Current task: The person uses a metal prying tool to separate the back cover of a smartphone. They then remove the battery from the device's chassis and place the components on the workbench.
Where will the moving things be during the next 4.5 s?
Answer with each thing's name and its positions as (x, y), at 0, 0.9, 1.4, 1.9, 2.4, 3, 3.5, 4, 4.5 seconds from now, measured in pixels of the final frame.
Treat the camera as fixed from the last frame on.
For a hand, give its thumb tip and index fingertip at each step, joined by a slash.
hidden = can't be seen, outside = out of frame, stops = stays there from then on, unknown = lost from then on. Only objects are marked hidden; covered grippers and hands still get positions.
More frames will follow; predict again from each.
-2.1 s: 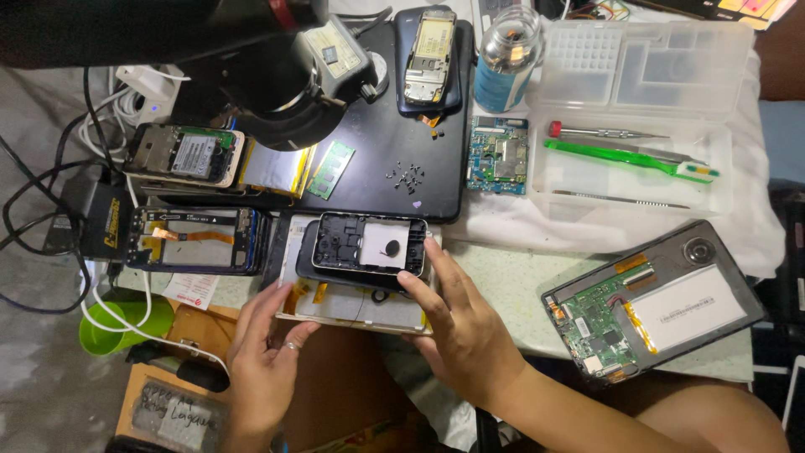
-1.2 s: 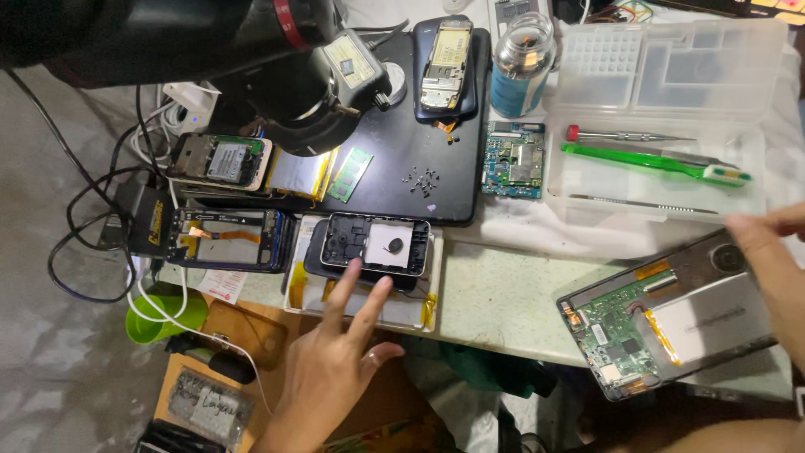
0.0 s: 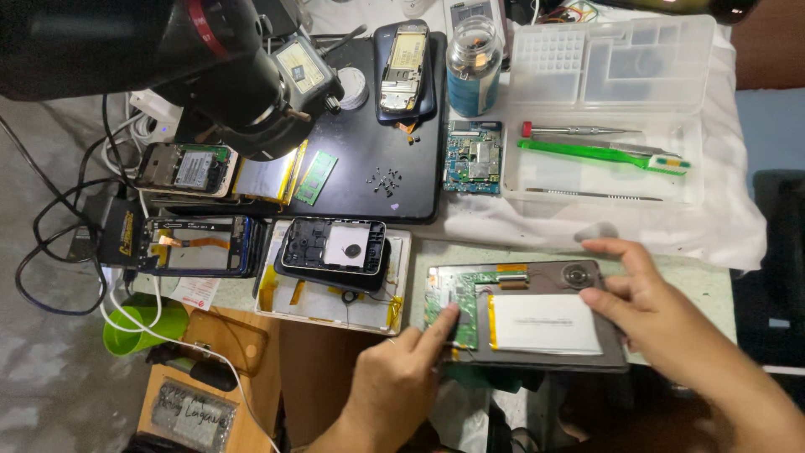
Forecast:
opened dark tablet chassis with green circuit board: (526, 315) (494, 297) (502, 298) (488, 295) (491, 289) (494, 296) (495, 290) stops
flat silver battery with yellow tape edge: (542, 323) (514, 310) (521, 312) (508, 307) (513, 301) (516, 308) (504, 303) (496, 300) (498, 301)
thin metal prying tool: hidden (349, 351) (370, 355) hidden hidden (401, 376) (448, 354) (436, 354) (428, 344)
left hand: (438, 353)/(453, 305) (430, 340)/(442, 315) (443, 371)/(459, 339) (467, 338)/(459, 332) (464, 366)/(447, 357) (387, 435)/(402, 383) (448, 394)/(443, 374) (407, 392)/(420, 368) (398, 381)/(419, 343)
right hand: (584, 293)/(587, 250) (622, 248)/(625, 243) (661, 222)/(665, 230) (542, 293)/(534, 227) (538, 250)/(546, 230) (532, 302)/(531, 258) (508, 327)/(497, 274) (512, 327)/(487, 275) (519, 338)/(480, 270)

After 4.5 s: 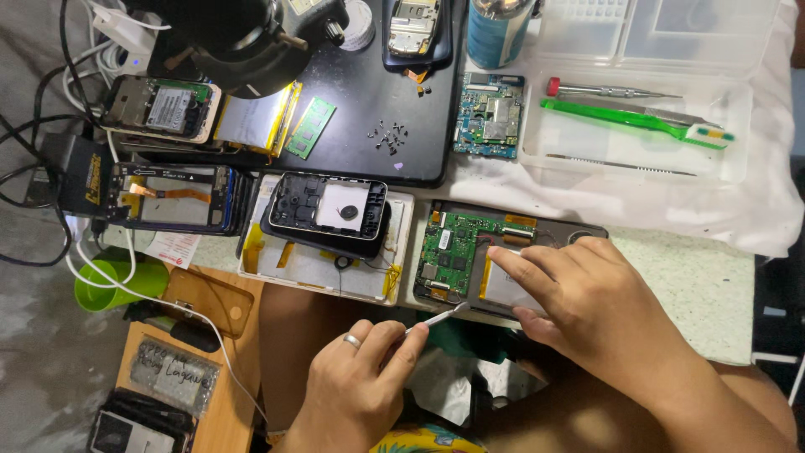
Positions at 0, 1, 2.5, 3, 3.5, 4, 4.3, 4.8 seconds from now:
flat silver battery with yellow tape edge: (508, 281) (514, 282) (528, 281) (528, 282) (519, 276) (535, 281) stops
thin metal prying tool: (428, 323) (451, 321) (492, 318) (495, 315) (511, 317) (527, 324) (529, 326) (488, 302)
left hand: (392, 362)/(418, 322) (427, 347)/(446, 326) (473, 338)/(490, 319) (464, 355)/(491, 318) (488, 356)/(503, 329) (512, 345)/(520, 335) (519, 345)/(523, 337) (477, 331)/(494, 305)
right hand: (528, 321)/(492, 246) (527, 323)/(502, 252) (541, 317)/(515, 244) (534, 305)/(517, 242) (561, 320)/(539, 238) (572, 317)/(550, 245) (575, 320)/(560, 250) (580, 319)/(558, 259)

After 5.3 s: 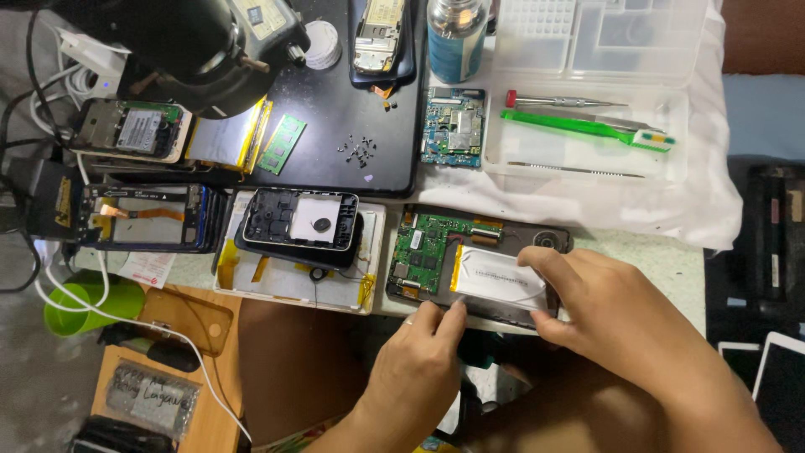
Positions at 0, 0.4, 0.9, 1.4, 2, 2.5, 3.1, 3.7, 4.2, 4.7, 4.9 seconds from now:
flat silver battery with yellow tape edge: (499, 278) (497, 278) (490, 277) (493, 275) (499, 280) (498, 292) stops
thin metal prying tool: (459, 302) (437, 296) (443, 297) (447, 295) (506, 319) hidden hidden hidden hidden hidden hidden
left hand: (442, 344)/(459, 306) (415, 326)/(424, 316) (437, 322)/(439, 317) (444, 315)/(442, 322) (499, 339)/(491, 345) (489, 355)/(486, 359) (500, 356)/(487, 367) (496, 365)/(481, 374) (497, 362)/(482, 372) (494, 356)/(480, 370) (498, 369)/(484, 374)
right hand: (535, 312)/(524, 253) (517, 319)/(507, 256) (517, 314)/(497, 274) (527, 311)/(507, 273) (546, 324)/(535, 255) (546, 325)/(524, 264) (789, 115)/(779, 130) (717, 5)/outside (702, 3)/outside outside (803, 44)/outside

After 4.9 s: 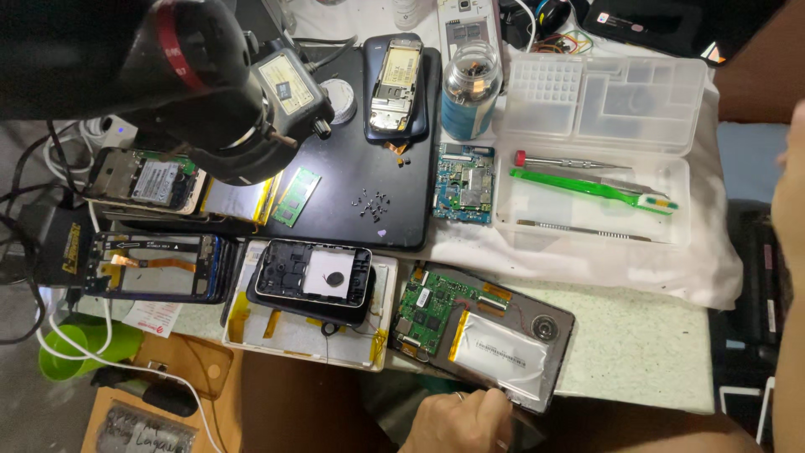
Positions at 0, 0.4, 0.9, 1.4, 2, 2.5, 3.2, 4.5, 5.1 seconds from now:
flat silver battery with yellow tape edge: (499, 352) (499, 358) (495, 350) (499, 347) (487, 347) (493, 341) (504, 346) (492, 326) (519, 302)
thin metal prying tool: hidden (499, 397) (494, 417) (474, 388) (442, 344) hidden hidden (572, 431) (542, 334)
left hand: (499, 421)/(486, 427) (496, 415)/(487, 419) (497, 406)/(492, 412) (475, 409)/(465, 411) (415, 384)/(424, 365) (434, 356)/(431, 339) (432, 387)/(422, 377) (548, 370)/(532, 351) (523, 306)/(513, 297)
right hand: (760, 132)/(783, 99) (532, 418)/(519, 328) (538, 398)/(527, 319) (541, 395)/(532, 328) (495, 382)/(490, 321) (505, 365)/(502, 325) (514, 386)/(519, 321) (551, 372)/(571, 294) (544, 380)/(575, 293)

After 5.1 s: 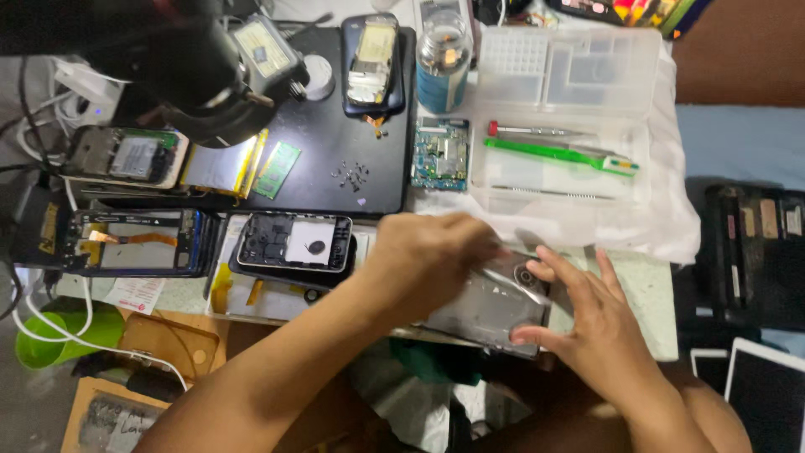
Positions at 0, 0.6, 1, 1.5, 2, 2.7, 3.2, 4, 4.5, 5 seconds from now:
opened dark tablet chassis with green circuit board: (465, 294) (459, 294) (459, 294) (459, 294) (459, 294) (459, 294) (459, 294) (454, 293) (454, 286) (448, 281)
flat silver battery with yellow tape edge: (488, 258) (389, 259) (399, 264) (407, 254) (422, 233) (418, 236) (419, 233) (476, 322) (472, 322) (467, 316)
thin metal prying tool: (509, 284) (374, 248) (403, 256) (404, 275) (386, 253) (388, 240) (397, 250) (460, 319) stops
left hand: (491, 259)/(482, 252) (381, 249)/(376, 233) (385, 262)/(388, 237) (410, 263)/(403, 244) (401, 268)/(395, 264) (396, 266)/(392, 259) (410, 275)/(399, 256) (430, 325)/(436, 308) (432, 323)/(436, 310) (426, 320)/(432, 307)
right hand: (515, 337)/(541, 249) (518, 271)/(526, 245) (425, 269)/(413, 196) (432, 263)/(403, 199) (443, 256)/(426, 200) (442, 263)/(429, 206) (442, 256)/(442, 202) (443, 261)/(450, 242) (435, 267)/(445, 233) (433, 265)/(453, 232)

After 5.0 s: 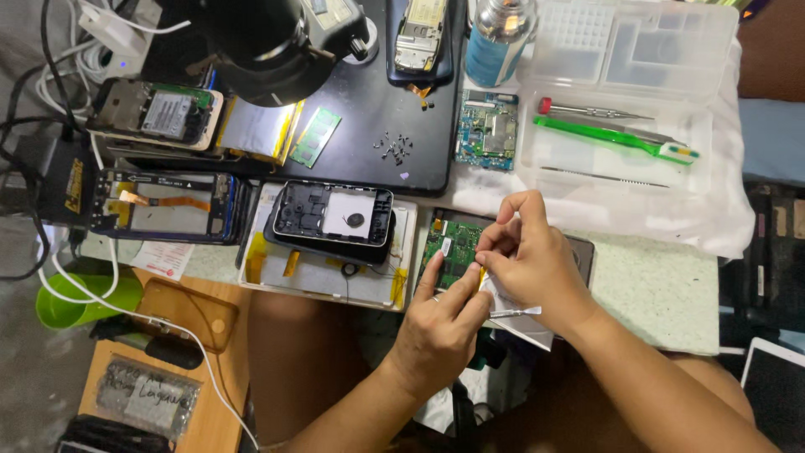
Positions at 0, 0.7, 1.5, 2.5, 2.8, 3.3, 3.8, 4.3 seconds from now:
thin metal prying tool: (507, 313) (503, 321) (417, 324) (470, 272) (474, 266) (474, 270) (440, 295) (433, 318)
left hand: (475, 309)/(483, 297) (504, 343)/(488, 301) (437, 312)/(443, 294) (470, 315)/(475, 294) (472, 317)/(476, 297) (473, 316)/(479, 294) (456, 317)/(464, 299) (454, 305)/(462, 275)
right hand: (482, 255)/(507, 222) (479, 255)/(490, 221) (482, 258)/(489, 217) stops

